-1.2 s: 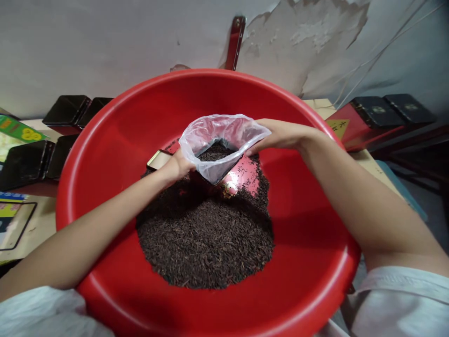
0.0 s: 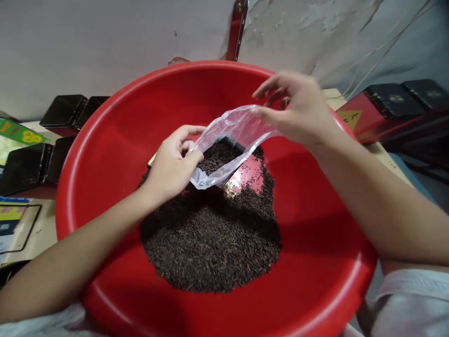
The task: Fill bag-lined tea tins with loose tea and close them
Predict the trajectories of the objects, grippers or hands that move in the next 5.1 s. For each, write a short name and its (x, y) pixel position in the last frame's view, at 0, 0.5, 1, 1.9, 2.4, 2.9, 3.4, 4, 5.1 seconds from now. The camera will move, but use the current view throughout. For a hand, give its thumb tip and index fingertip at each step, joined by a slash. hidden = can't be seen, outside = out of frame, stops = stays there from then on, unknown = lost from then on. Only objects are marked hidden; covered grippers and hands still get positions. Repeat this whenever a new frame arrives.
clear plastic liner bag: (226, 145) (233, 165) (221, 143) (219, 141) (221, 152) (223, 152) (219, 161) (216, 166) (209, 171)
black tin lid with gold emblem: (153, 159) (153, 159) (153, 159) (153, 159) (153, 159) (153, 159) (153, 159) (153, 159) (173, 163)
left hand: (201, 156)/(211, 135) (209, 166)/(223, 146) (191, 138)/(196, 127) (190, 166)/(183, 135) (211, 160)/(209, 140) (214, 166)/(209, 166) (215, 161)/(215, 165) (214, 159)/(211, 148) (181, 165)/(172, 161)
right hand: (257, 110)/(255, 108) (228, 169)/(220, 178) (259, 104)/(261, 96) (225, 170)/(239, 137) (222, 165)/(215, 166) (221, 147)/(226, 138) (219, 152)/(219, 161) (217, 153)/(214, 148) (213, 184)/(202, 154)

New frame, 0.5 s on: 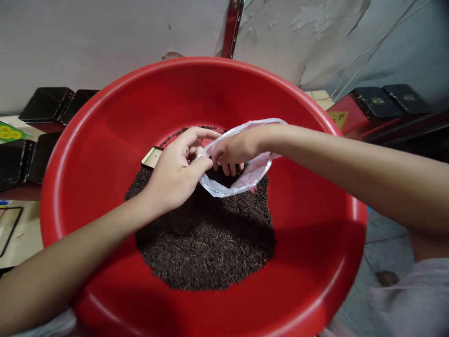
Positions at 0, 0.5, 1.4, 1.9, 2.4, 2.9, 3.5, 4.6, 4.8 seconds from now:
red square tea tin: (219, 187) (219, 187) (211, 178) (209, 182) stops
clear plastic liner bag: (235, 161) (220, 140) (217, 138) (219, 149) (221, 149) (217, 158) (214, 163) (206, 168) (212, 165)
black tin lid with gold emblem: (152, 157) (152, 157) (152, 157) (152, 157) (152, 157) (152, 157) (152, 157) (168, 161) (160, 160)
left hand: (207, 163)/(221, 143) (188, 135)/(192, 124) (186, 164)/(178, 132) (207, 158)/(205, 137) (210, 164)/(205, 164) (212, 159)/(212, 163) (211, 156)/(208, 146) (176, 163)/(167, 159) (178, 174)/(170, 165)
right hand: (225, 166)/(216, 176) (257, 101)/(258, 93) (223, 168)/(236, 134) (219, 163)/(211, 164) (218, 145)/(222, 136) (216, 150)/(215, 159) (213, 150)/(210, 145) (210, 182)/(198, 152) (210, 183)/(198, 153)

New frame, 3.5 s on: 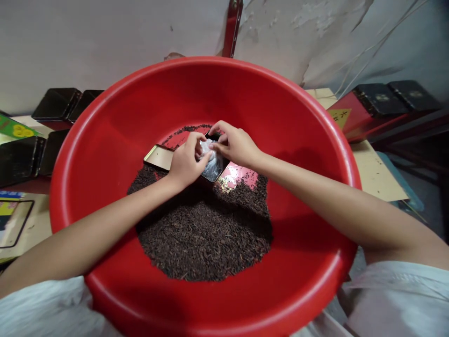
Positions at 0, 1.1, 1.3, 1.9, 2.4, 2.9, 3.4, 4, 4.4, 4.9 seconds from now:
clear plastic liner bag: (210, 157) (202, 162) (207, 159) (207, 159) (207, 159) (207, 159) (207, 159) hidden hidden hidden
black tin lid with gold emblem: (159, 157) (169, 158) (161, 157) (158, 116) (213, 115) (217, 152) (256, 101) (227, 142) (214, 150) (212, 153)
left hand: (209, 153)/(206, 143) (177, 160)/(168, 157) (179, 171)/(171, 163) (151, 120)/(149, 116) (180, 121)/(188, 121) (192, 121)/(209, 123) (220, 170)/(218, 151) (204, 143)/(204, 131) (204, 148)/(205, 134) (200, 145)/(204, 135)
right hand: (211, 147)/(209, 142) (208, 177)/(197, 149) (208, 179)/(197, 150) (214, 136)/(203, 140) unknown

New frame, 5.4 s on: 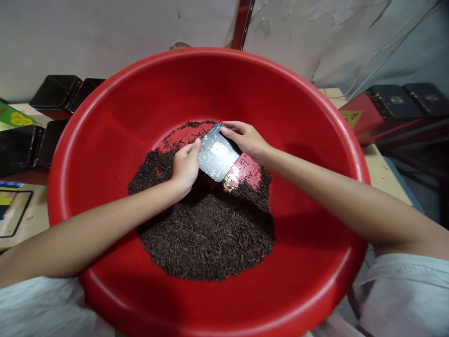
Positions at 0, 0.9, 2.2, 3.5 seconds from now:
red square tea tin: (214, 176) (214, 176) (233, 180) outside
black tin lid with gold emblem: (219, 153) (224, 156) (225, 159) outside
left hand: (199, 139)/(206, 149) (207, 144)/(210, 147) (221, 184)/(216, 137) (391, 172)/outside
right hand: (217, 130)/(216, 129) (216, 131)/(224, 140) (231, 180)/(218, 135) (396, 180)/outside

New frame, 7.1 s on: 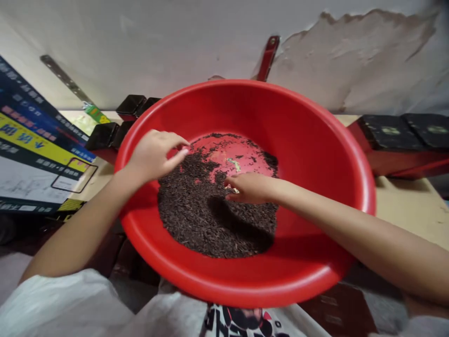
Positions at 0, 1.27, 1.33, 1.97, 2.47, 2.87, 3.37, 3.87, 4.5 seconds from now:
red square tea tin: (121, 145) (121, 145) (121, 145) (189, 138) (225, 134) (232, 146) (221, 146) (226, 149) (247, 144)
black square tin lid: (122, 135) (122, 135) (122, 135) (184, 129) (225, 126) (231, 138) (217, 153) (226, 155) (185, 108)
left hand: (186, 150)/(188, 148) (106, 179)/(106, 176) (98, 185)/(98, 182) unknown
right hand: (228, 196)/(226, 188) (217, 191)/(219, 183) (218, 190)/(218, 182) (220, 161)/(223, 152) (236, 126)/(239, 128) (238, 147)/(239, 135) (229, 153)/(234, 144) (244, 151)/(240, 147) (260, 147)/(262, 149)

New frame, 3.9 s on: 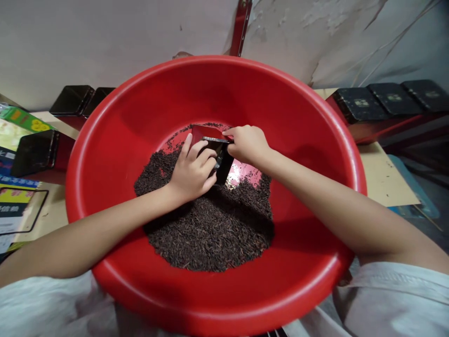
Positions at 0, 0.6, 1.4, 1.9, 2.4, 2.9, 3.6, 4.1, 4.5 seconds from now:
red square tea tin: (212, 148) (231, 136) (218, 153) (197, 166) (200, 168) (211, 147) (213, 151) stops
black square tin lid: (216, 159) (150, 103) (175, 142) (169, 146) (169, 146) (169, 146) (169, 146) (169, 146) hidden
clear plastic liner bag: hidden (229, 133) (217, 151) (213, 164) (209, 177) (209, 148) (213, 141) (210, 141) (211, 128)
left hand: (215, 169)/(215, 168) (160, 114)/(161, 120) (179, 149)/(182, 145) (206, 177)/(214, 173) (200, 169)/(208, 170) (189, 155)/(197, 152) (203, 157)/(203, 142) (198, 144)/(201, 137) (196, 140)/(207, 134)
right hand: (231, 146)/(225, 141) (246, 138)/(247, 139) (240, 151)/(236, 153) (216, 175)/(210, 140) (217, 170)/(214, 147) (230, 137)/(222, 115) (236, 131)/(223, 130) (214, 140)/(209, 132) (226, 128)/(221, 126)

